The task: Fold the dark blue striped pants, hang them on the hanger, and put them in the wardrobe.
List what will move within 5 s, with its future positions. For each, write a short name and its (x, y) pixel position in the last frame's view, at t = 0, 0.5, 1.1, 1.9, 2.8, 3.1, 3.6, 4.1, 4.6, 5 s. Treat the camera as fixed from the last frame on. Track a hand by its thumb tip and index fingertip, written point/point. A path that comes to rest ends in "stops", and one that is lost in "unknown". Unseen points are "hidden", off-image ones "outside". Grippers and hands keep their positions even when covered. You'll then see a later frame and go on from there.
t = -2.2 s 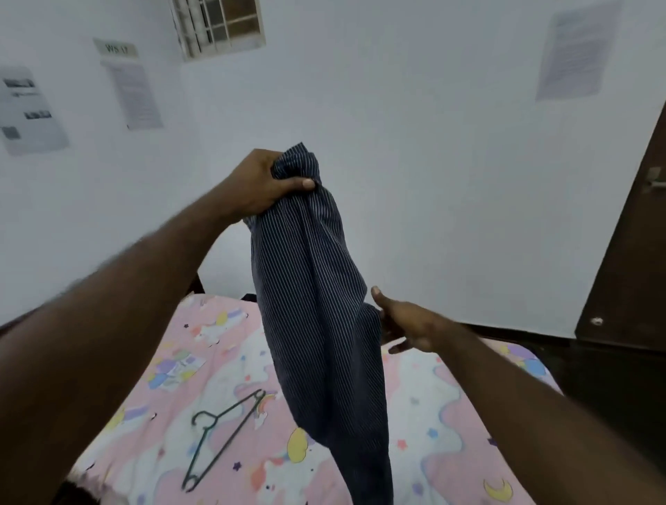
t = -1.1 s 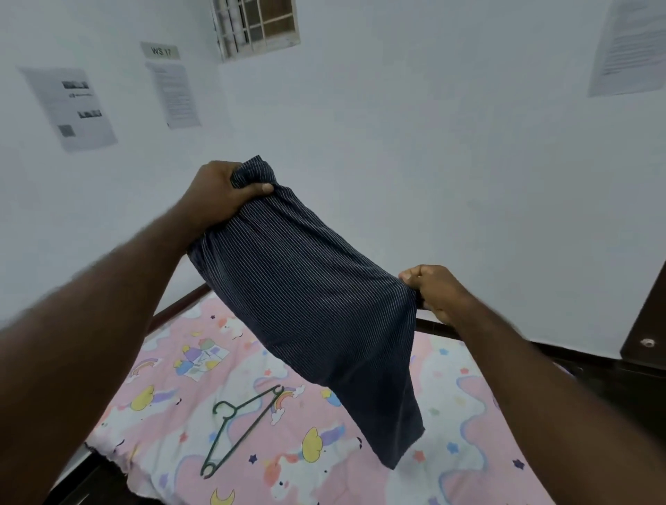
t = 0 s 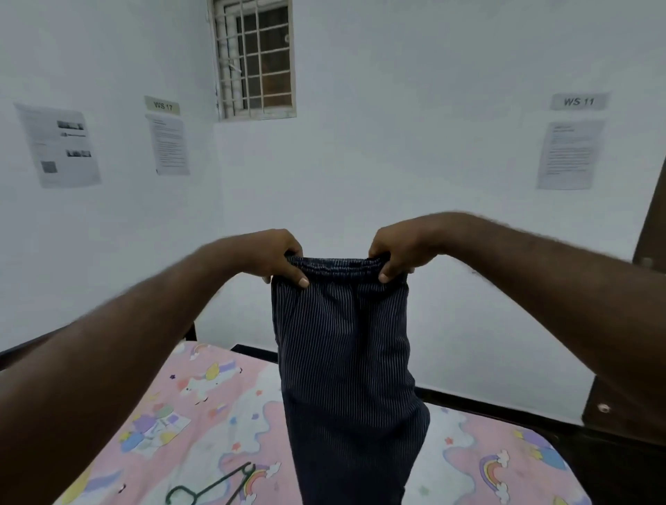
dark blue striped pants: (349, 396) (378, 339) (382, 272) outside outside outside outside outside outside outside
left hand: (308, 283)/(292, 274) (332, 234)/(331, 226) (351, 190)/(340, 185) outside outside outside outside outside outside outside
right hand: (379, 277)/(380, 275) (402, 226)/(405, 224) (416, 196)/(413, 190) outside outside outside outside outside outside outside

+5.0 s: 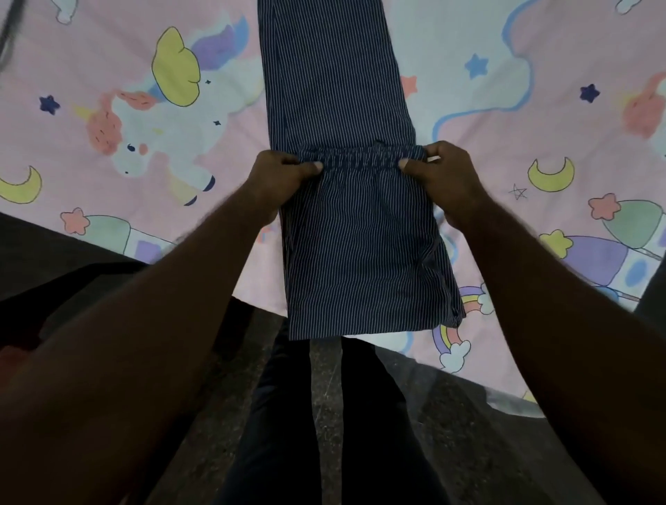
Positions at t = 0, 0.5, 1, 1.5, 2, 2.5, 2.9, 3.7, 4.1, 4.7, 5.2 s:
dark blue striped pants: (356, 193) (351, 103) (351, 108) (339, 69) (340, 81) (347, 84) (346, 57) hidden hidden hidden hidden
left hand: (320, 166)/(313, 171) outside outside (269, 38)/(258, 54) (282, 201)/(276, 184) (285, 186)/(276, 196) (272, 172)/(256, 171) unknown
right hand: (399, 162)/(410, 163) outside outside outside/(396, 1) (412, 177)/(417, 175) (419, 178)/(427, 173) (440, 150)/(460, 138) unknown

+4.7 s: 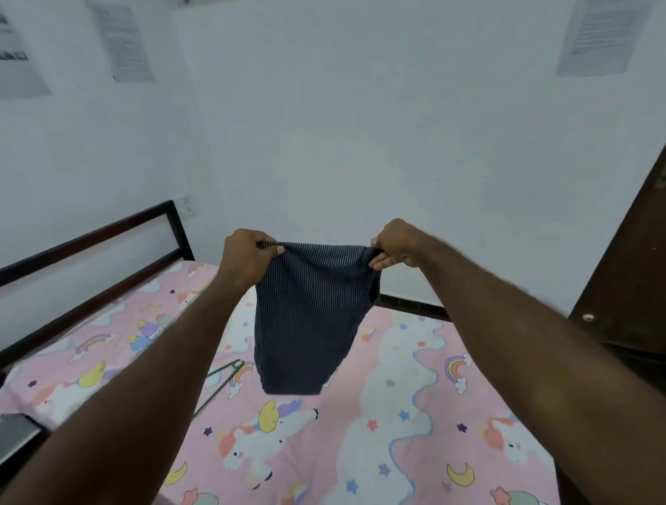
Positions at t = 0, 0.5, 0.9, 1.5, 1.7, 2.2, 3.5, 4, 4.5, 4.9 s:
dark blue striped pants: (310, 312) (305, 360) (303, 346) (355, 359) (390, 366) (377, 382) (338, 480) (344, 480) stops
left hand: (280, 247)/(278, 251) (275, 280)/(274, 270) (274, 297)/(274, 287) (310, 325)/(309, 328) (360, 347)/(356, 353) (322, 368)/(323, 376) (321, 472)/(319, 448) (281, 428)/(278, 411) (249, 469)/(250, 450) (191, 431)/(185, 417)
right hand: (373, 244)/(374, 248) (353, 278)/(366, 282) (361, 292)/(363, 296) (399, 265)/(402, 265) (426, 275)/(436, 274) (360, 283)/(365, 279) (378, 469)/(395, 453) (332, 459)/(347, 443) (288, 473)/(302, 451) (252, 481)/(272, 445)

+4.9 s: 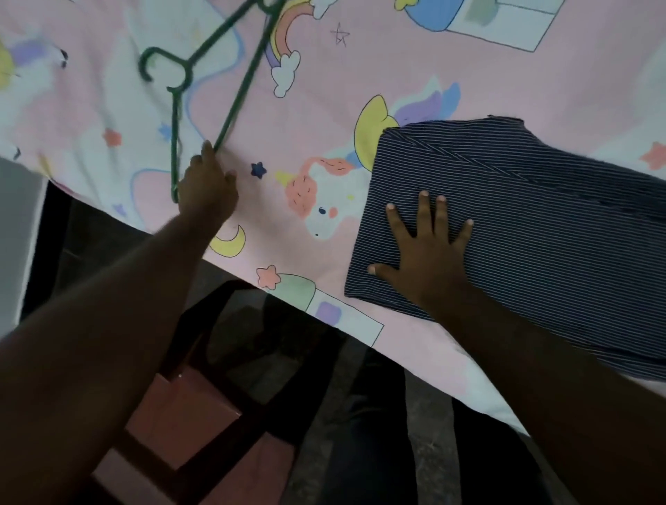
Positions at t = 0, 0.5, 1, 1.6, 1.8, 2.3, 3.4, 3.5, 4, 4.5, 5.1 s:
dark blue striped pants: (515, 239) (515, 239) (532, 237) (560, 235) (567, 234) (589, 242) (625, 251) (625, 257) (653, 263) (653, 271) outside
green plastic hanger: (213, 89) (359, 202) (364, 210) (389, 201) (404, 195) (458, 200) (502, 232) (498, 232) (510, 234) (511, 232) (528, 240)
left hand: (227, 172)/(204, 146) (357, 284)/(358, 271) (327, 248)/(323, 249) (357, 249)/(349, 253) (390, 246)/(384, 248) (436, 258)/(435, 246) (486, 288)/(475, 273) (485, 285)/(459, 257) (554, 267)/(530, 249) (551, 278)/(540, 267) (574, 299)/(565, 279)
right hand: (368, 261)/(394, 199) (381, 255)/(397, 203) (347, 214)/(376, 204) (394, 214)/(403, 172) (409, 211)/(412, 161) (587, 253)/(575, 250) outside outside (596, 290)/(622, 248) (611, 249)/(648, 200) (635, 327)/outside

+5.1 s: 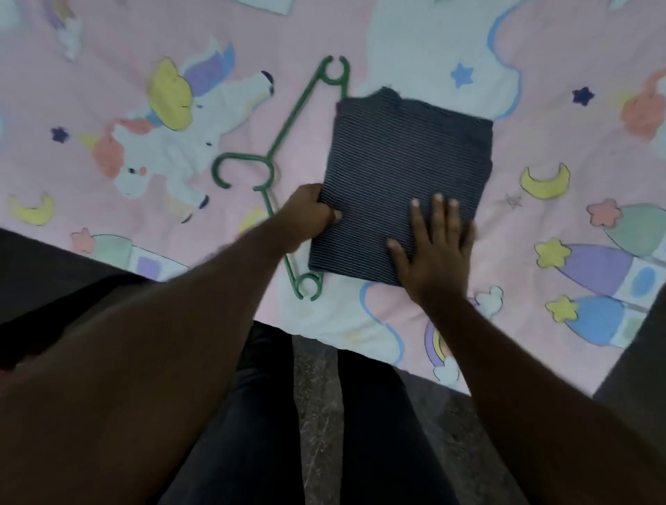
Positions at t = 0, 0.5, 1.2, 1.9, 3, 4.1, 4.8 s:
dark blue striped pants: (404, 187) (346, 227) hidden hidden hidden hidden hidden
green plastic hanger: (297, 175) (241, 151) hidden hidden hidden hidden hidden
left hand: (338, 220)/(340, 208) (295, 247)/(288, 229) unknown
right hand: (393, 239)/(417, 204) (298, 250)/(250, 174) unknown

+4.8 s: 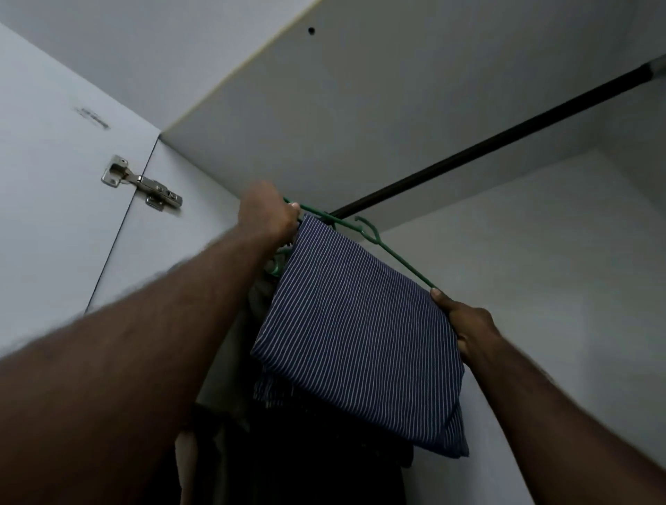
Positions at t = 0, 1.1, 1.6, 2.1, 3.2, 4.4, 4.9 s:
dark blue striped pants: (364, 333) (355, 314) (355, 330) (376, 317) (373, 315) (363, 312) (371, 325)
green plastic hanger: (366, 243) (350, 248) (332, 260) stops
left hand: (302, 205)/(285, 214) (304, 204)/(288, 203) (312, 261)/(303, 269) (407, 394)/(361, 373) (380, 368)/(375, 363) (345, 335)/(348, 342) (339, 350)/(341, 355)
right hand: (425, 296)/(427, 305) (395, 277)/(402, 293) (409, 289)/(408, 294) (408, 338)/(402, 326) (415, 395)/(400, 369) (425, 409)/(422, 389) (458, 406)/(442, 414)

